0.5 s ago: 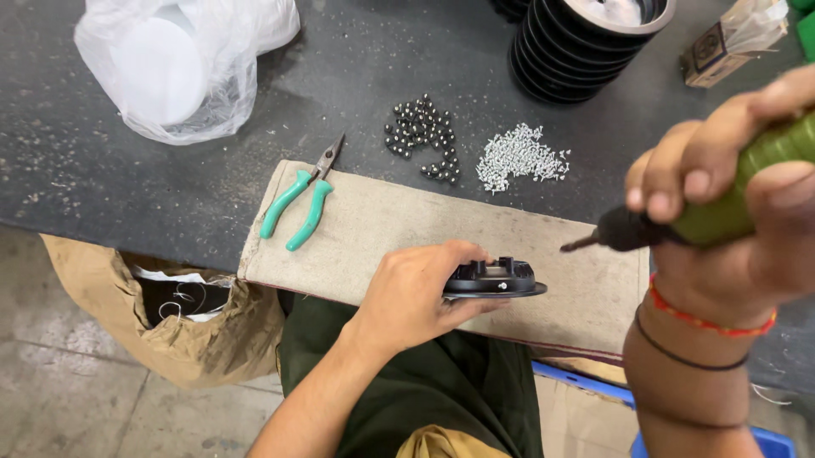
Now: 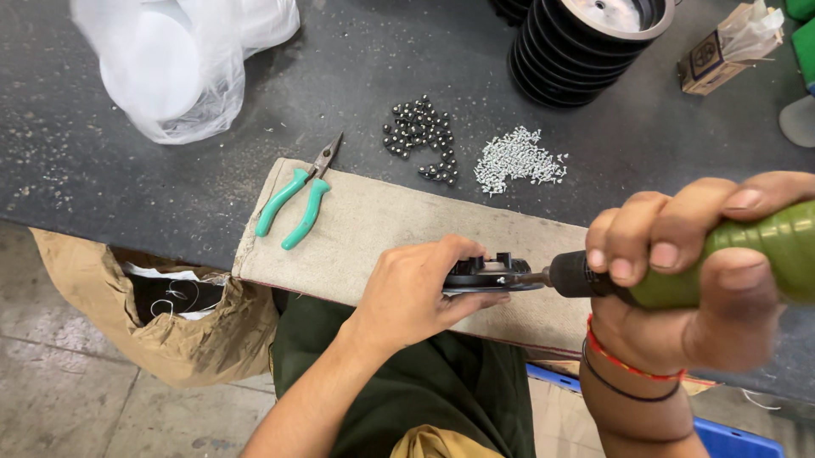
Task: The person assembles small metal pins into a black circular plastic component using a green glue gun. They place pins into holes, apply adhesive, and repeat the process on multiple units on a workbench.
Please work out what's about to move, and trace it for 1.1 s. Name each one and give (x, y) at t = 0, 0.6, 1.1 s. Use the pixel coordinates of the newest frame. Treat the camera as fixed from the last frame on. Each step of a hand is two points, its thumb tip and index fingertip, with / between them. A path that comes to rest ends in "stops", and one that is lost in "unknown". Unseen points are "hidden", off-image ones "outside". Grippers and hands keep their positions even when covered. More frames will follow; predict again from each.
green electric screwdriver: (694, 267) (678, 241) (661, 183)
left hand: (499, 299)/(474, 254) (506, 300)/(482, 254) (488, 291)/(454, 249)
right hand: (744, 262)/(726, 236) (650, 232)/(679, 202) (636, 227)/(653, 170)

